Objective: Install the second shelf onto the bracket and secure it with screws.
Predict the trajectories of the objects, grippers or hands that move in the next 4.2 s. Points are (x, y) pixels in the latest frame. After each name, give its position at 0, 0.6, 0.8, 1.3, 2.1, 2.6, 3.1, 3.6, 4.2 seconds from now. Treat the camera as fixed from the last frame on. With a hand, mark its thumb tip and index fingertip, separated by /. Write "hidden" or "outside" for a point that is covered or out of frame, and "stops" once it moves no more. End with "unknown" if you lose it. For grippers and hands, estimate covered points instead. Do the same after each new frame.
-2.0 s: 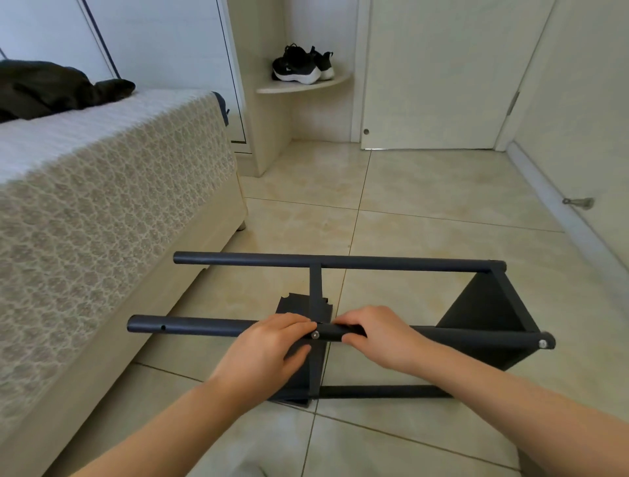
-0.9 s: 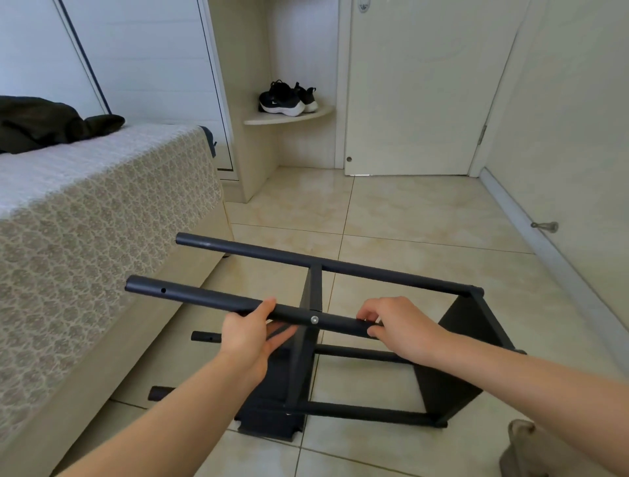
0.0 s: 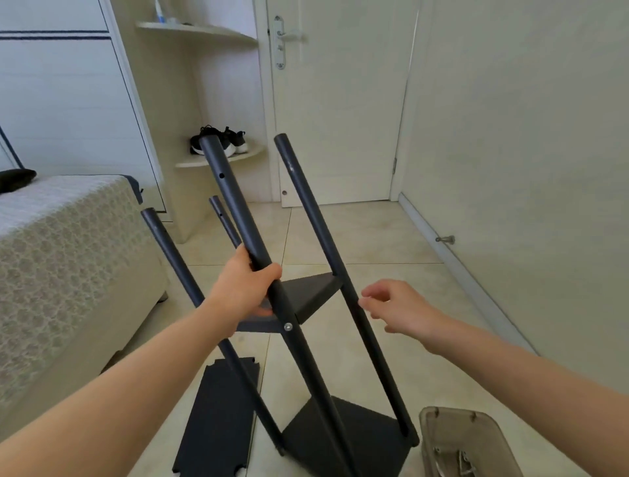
black shelf rack with four poles: (300, 305) (319, 324) (313, 321) (300, 321) (291, 335) (290, 334) (292, 324) (286, 330) (287, 328)
left hand: (279, 268)/(269, 253) (293, 303)/(291, 273) (276, 307)/(275, 277) (251, 318)/(248, 290) (241, 350)/(233, 354) (285, 398)/(286, 393) (299, 381)/(320, 331) (304, 388)/(317, 344) (338, 395)/(318, 344)
right hand: (359, 296)/(361, 292) (375, 284)/(379, 259) (365, 292)/(370, 267) (346, 318)/(349, 289) (338, 356)/(332, 335) (336, 356)/(330, 337) (334, 355)/(330, 330) (325, 354)/(319, 321) (324, 356)/(326, 330)

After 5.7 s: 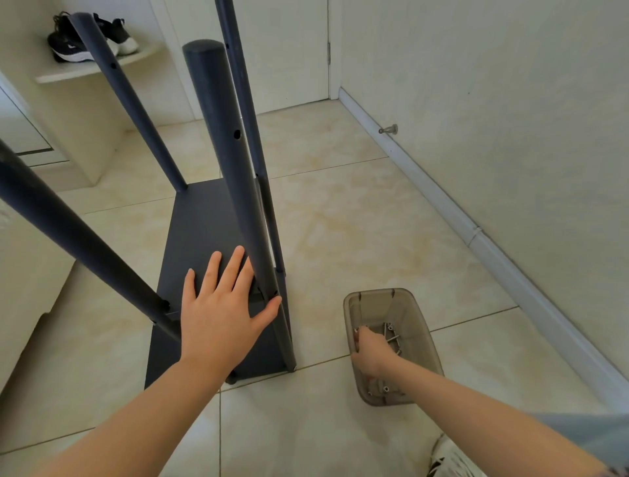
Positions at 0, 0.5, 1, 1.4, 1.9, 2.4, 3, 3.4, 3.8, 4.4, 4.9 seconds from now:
silver screw: hidden hidden hidden hidden hidden (328, 318) (293, 294) (284, 300) (281, 299) stops
left hand: (281, 294)/(250, 265) (280, 295)/(251, 266) (279, 295)/(252, 269) (278, 294)/(251, 270) (279, 294)/(251, 267) (282, 293)/(255, 260) (263, 300)/(249, 280) (243, 301)/(236, 299) (240, 291)/(243, 306) (254, 288)/(262, 292) (255, 285)/(263, 289)
right hand: (356, 351)/(361, 338) (352, 349)/(350, 346) (352, 361)/(343, 342) (347, 356)/(343, 337) (350, 358)/(347, 357) (328, 318)/(332, 317) (299, 304)/(295, 294) (290, 308)/(288, 300) (289, 306)/(283, 298) (287, 298)/(280, 293) (285, 298)/(279, 295)

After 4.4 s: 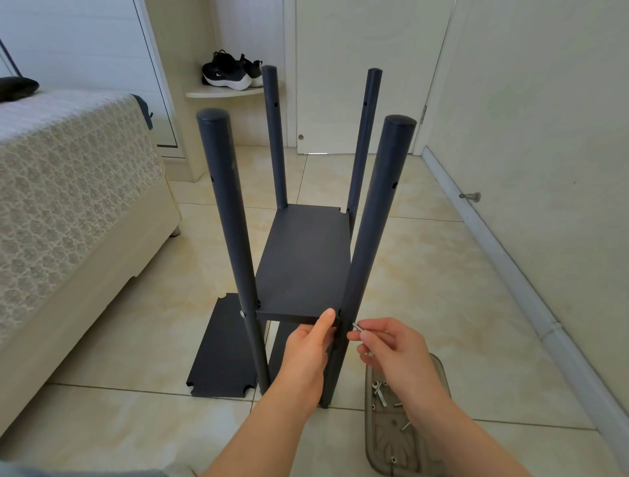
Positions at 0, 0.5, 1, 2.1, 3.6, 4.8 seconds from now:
left hand: (333, 312)/(337, 318) (334, 309)/(338, 315) (332, 310)/(336, 317) (335, 309)/(336, 315) (332, 307)/(330, 309) (358, 317)/(336, 280)
right hand: (363, 331)/(358, 324) (361, 331)/(358, 327) (362, 331)/(356, 329) (355, 329)/(361, 327) (354, 323)/(352, 326) (351, 318)/(338, 302)

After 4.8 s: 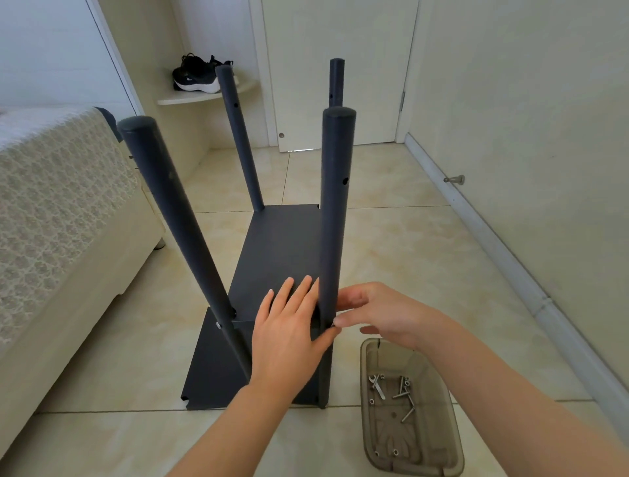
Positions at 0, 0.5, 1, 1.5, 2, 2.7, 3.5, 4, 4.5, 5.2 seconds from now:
black shelf rack with four poles: (280, 259) (279, 261) (285, 261) (292, 267) (294, 266) (292, 262) (234, 247) (186, 271) (197, 301) (203, 319)
silver screw: (334, 325) (328, 323) (330, 325) (328, 326) (328, 328) (332, 326) hidden hidden hidden (208, 356)
left hand: (341, 319)/(317, 282) (337, 317)/(315, 284) (338, 320)/(316, 292) (335, 322)/(314, 298) (336, 323)/(316, 299) (344, 324)/(324, 299) (287, 276)/(271, 233) (205, 304)/(187, 272) (204, 330)/(191, 303) (215, 347)/(196, 326)
right hand: (334, 320)/(319, 304) (356, 327)/(355, 313) (395, 404)/(392, 407) (372, 402)/(371, 397) (386, 389)/(387, 395) (378, 326)/(377, 327) (296, 286)/(296, 294) (247, 298)/(252, 303) (254, 309)/(252, 311) (225, 332)/(225, 332)

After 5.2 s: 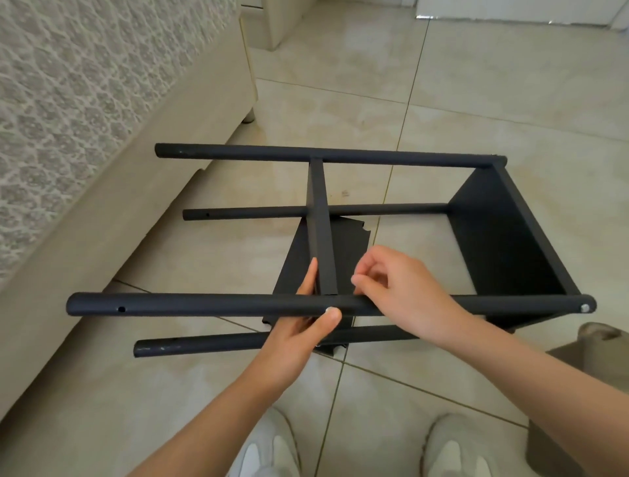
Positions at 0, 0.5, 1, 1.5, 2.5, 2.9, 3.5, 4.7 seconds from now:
silver screw: (329, 310) (326, 315) (322, 320) (322, 319) (322, 326) stops
left hand: (345, 301)/(312, 253) (331, 319)/(311, 279) (330, 316)/(280, 346) (336, 320)/(343, 257) (335, 333)/(340, 255) (335, 334)/(339, 259) stops
right hand: (351, 273)/(354, 276) (353, 282)/(354, 282) (354, 288)/(354, 287) (356, 291)/(361, 288) (325, 308)/(320, 306) (322, 306)/(320, 309) (326, 313)/(327, 314) (327, 311)/(326, 312)

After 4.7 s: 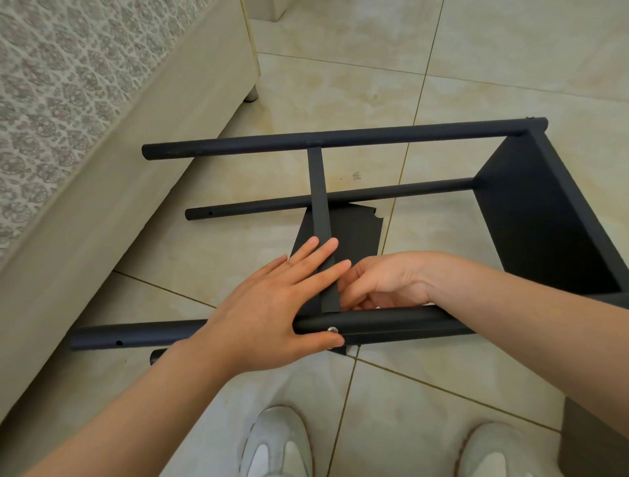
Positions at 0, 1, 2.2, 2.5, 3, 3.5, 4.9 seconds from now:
right hand: (339, 308)/(337, 312) (337, 311)/(327, 319) (335, 312)/(333, 316) (335, 312)/(334, 315) (334, 313)/(337, 315) (337, 311)/(327, 316) (336, 313)/(336, 317)

